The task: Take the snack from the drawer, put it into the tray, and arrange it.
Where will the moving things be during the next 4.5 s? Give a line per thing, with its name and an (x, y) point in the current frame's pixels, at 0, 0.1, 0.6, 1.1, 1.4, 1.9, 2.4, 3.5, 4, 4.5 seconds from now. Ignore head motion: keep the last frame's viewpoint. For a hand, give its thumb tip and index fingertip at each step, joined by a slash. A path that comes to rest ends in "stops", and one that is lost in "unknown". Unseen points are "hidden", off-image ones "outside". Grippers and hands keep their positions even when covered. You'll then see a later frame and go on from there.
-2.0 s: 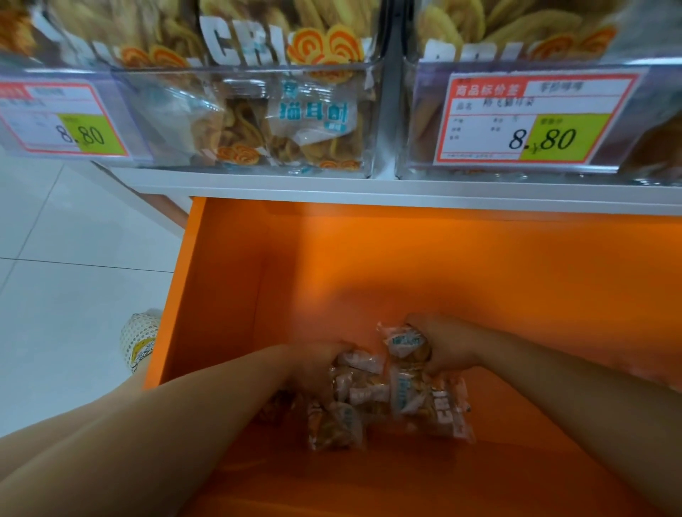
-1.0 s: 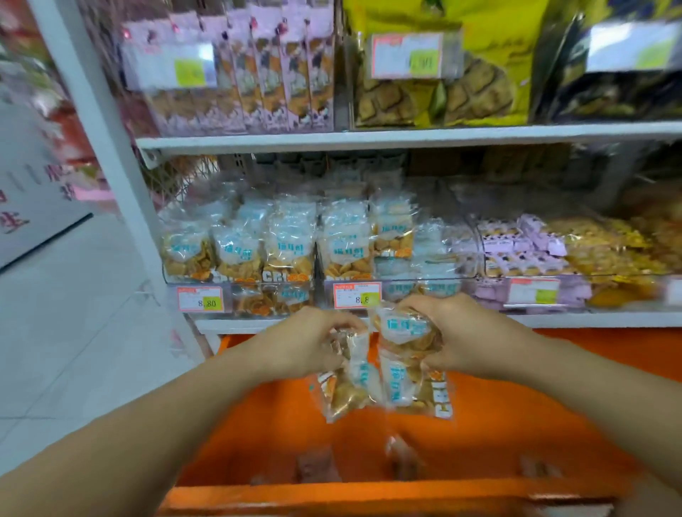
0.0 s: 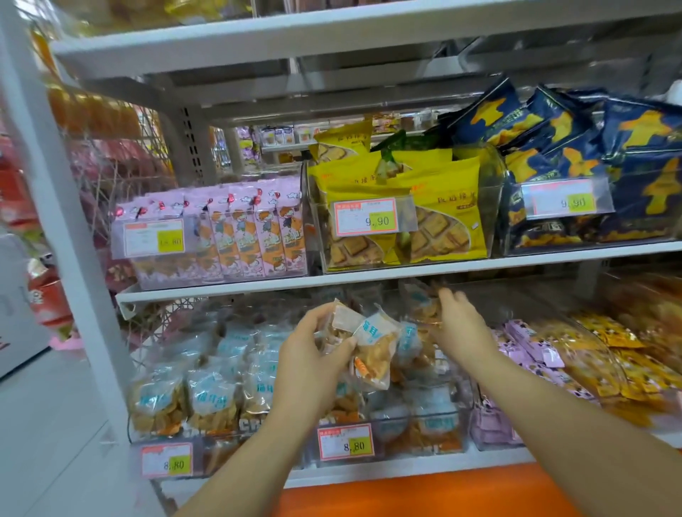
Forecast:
clear snack packet with teal label: (423, 306) (418, 313) (426, 327) stops
clear snack packet with teal label: (341, 325) (339, 319) (359, 314) (413, 324) (425, 345) (443, 384) (437, 374) (400, 363) (404, 369) (400, 357)
clear snack packet with teal label: (375, 348) (373, 346) (385, 348) (409, 374) (423, 434) outside stops
clear snack packet with teal label: hidden hidden hidden (394, 398) (402, 459) outside stops
left hand: (351, 338)/(342, 303) (350, 333)/(340, 300) (366, 331)/(358, 297) (407, 331)/(403, 299) (418, 350)/(411, 325) (423, 397)/(456, 393) (412, 378)/(415, 371) (387, 336)/(381, 326) (378, 353)/(371, 338) (378, 337)/(380, 335)
right hand: (436, 324)/(437, 295) (429, 321)/(434, 286) (438, 354)/(426, 338) (445, 323)/(426, 330) (447, 360)/(447, 340) (437, 368)/(434, 346) (436, 367)/(428, 341) (448, 323)/(451, 321) (385, 397)/(375, 391) (386, 372)/(385, 345)

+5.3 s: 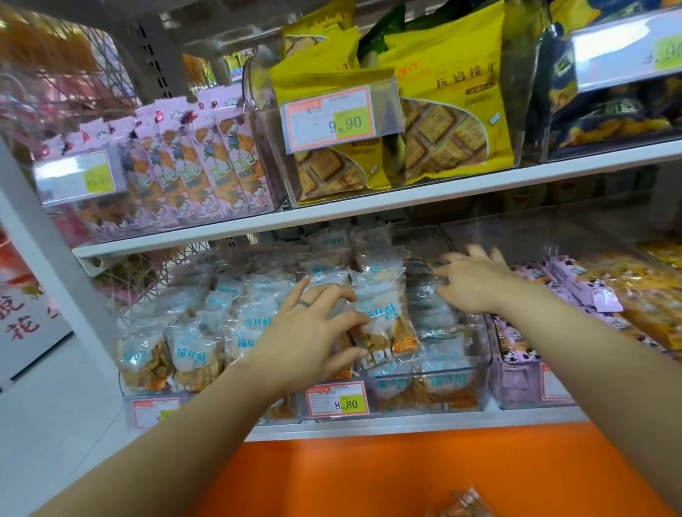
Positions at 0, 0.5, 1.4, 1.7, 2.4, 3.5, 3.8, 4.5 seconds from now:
clear snack packet with teal label: (426, 277) (439, 270) (382, 343) (381, 347) (378, 342) (372, 353) stops
clear snack packet with teal label: (467, 505) (467, 505) (467, 505) (467, 505) (467, 505) (476, 515) outside outside
left hand: (366, 349)/(362, 327) (373, 345)/(363, 306) (370, 373)/(368, 310) (365, 364)/(363, 316) (359, 368)/(360, 329) outside/(374, 486) outside outside
right hand: (436, 281)/(432, 269) (448, 280)/(444, 245) (384, 354)/(368, 319) (405, 361)/(368, 323) (396, 374)/(370, 327) unknown

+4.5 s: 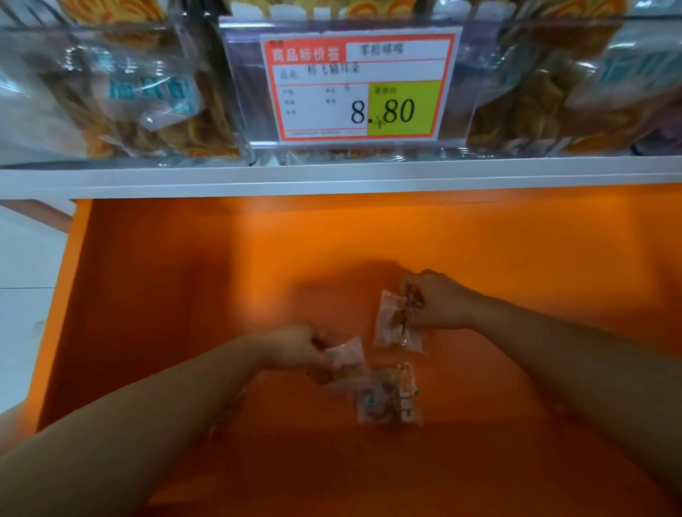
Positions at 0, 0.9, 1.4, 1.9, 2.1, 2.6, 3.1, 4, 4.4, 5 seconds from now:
clear snack packet with teal label: (345, 365) (353, 338) (289, 264) hidden hidden outside hidden hidden hidden hidden
clear snack packet with teal label: (387, 395) (338, 367) hidden hidden hidden hidden hidden hidden hidden hidden
left hand: (336, 363)/(332, 367) (348, 348)/(356, 321) unknown
right hand: (404, 319)/(401, 294) (400, 310)/(394, 281) unknown

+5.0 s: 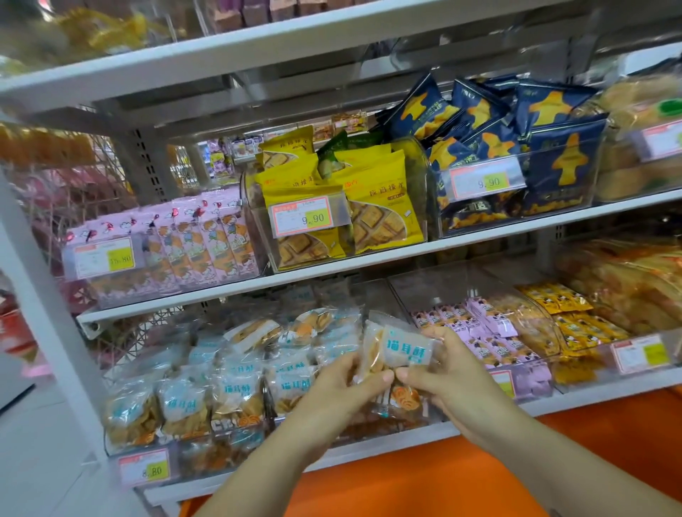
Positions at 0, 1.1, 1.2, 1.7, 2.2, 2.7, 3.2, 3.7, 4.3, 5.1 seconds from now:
clear snack packet with teal label: (396, 362) (386, 291) (381, 287) (372, 287) (370, 289) (368, 291) stops
clear snack packet with teal label: (253, 334) (253, 334) (253, 334) (253, 334) (253, 334) (253, 334) (253, 334) (261, 331) (253, 326) (329, 342)
clear snack packet with teal label: (311, 324) hidden hidden hidden hidden hidden hidden (306, 324) (319, 312) (396, 306)
left hand: (399, 378)/(390, 352) (347, 303)/(342, 291) (353, 300)/(347, 295) (361, 308)/(358, 301) (357, 311)/(354, 299) (355, 311)/(354, 300) (335, 314)/(337, 293) (258, 329)/(245, 317) (246, 326)/(238, 298) (310, 334)/(310, 335)
right hand: (393, 378)/(405, 338) (385, 303)/(391, 285) (382, 299)/(387, 273) (371, 292)/(369, 264) (372, 291)/(370, 270) (366, 307)/(352, 289) (367, 313)/(363, 308) (292, 324)/(314, 302) (311, 318)/(317, 289) (397, 302)/(406, 281)

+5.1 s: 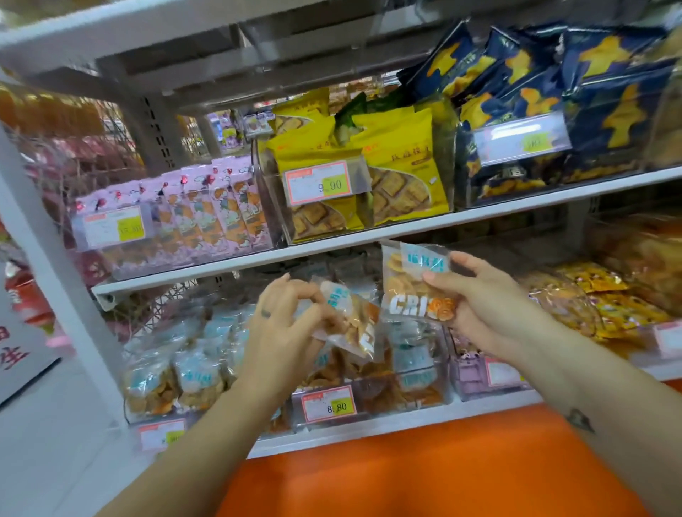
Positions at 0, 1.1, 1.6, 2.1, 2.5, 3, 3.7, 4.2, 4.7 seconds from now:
clear snack packet with teal label: (347, 318) (388, 319) (424, 297) (411, 266) (396, 269) (389, 272) (384, 269) (383, 266) hidden
clear snack packet with teal label: (419, 281) (412, 310) (435, 299) (414, 265) (395, 271) (392, 277) stops
left hand: (327, 309)/(328, 310) (394, 343)/(382, 298) (407, 316)/(398, 273) (364, 279)/(358, 281) (362, 284)/(360, 284) (361, 285)/(353, 285) (360, 286)/(354, 282) (361, 284)/(353, 282) (389, 277)/(393, 261)
right hand: (421, 277)/(431, 255) (401, 339)/(406, 271) (436, 311)/(436, 283) (416, 269)/(420, 255) (399, 270)/(405, 251) (391, 279)/(390, 261) (394, 285)/(381, 267) (382, 285)/(392, 271) (385, 291)/(387, 260)

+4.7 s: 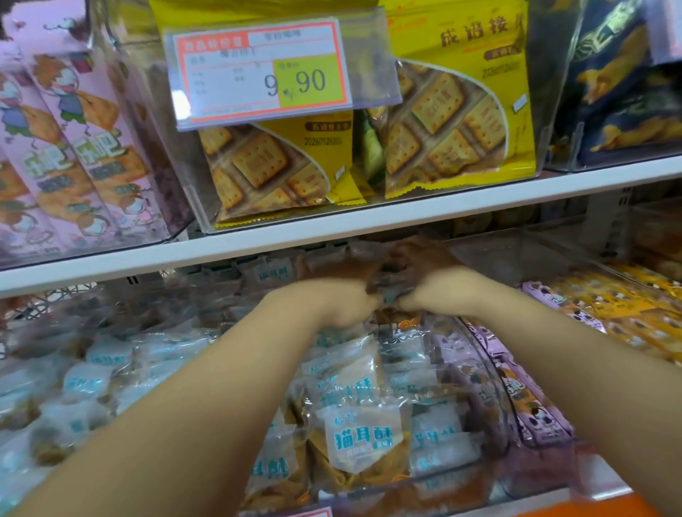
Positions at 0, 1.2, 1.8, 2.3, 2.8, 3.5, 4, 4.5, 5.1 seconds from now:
left hand: (389, 288)/(393, 261) (379, 285)/(374, 256) outside outside outside outside outside outside outside
right hand: (383, 310)/(381, 259) (420, 279)/(390, 260) outside outside outside outside outside outside outside

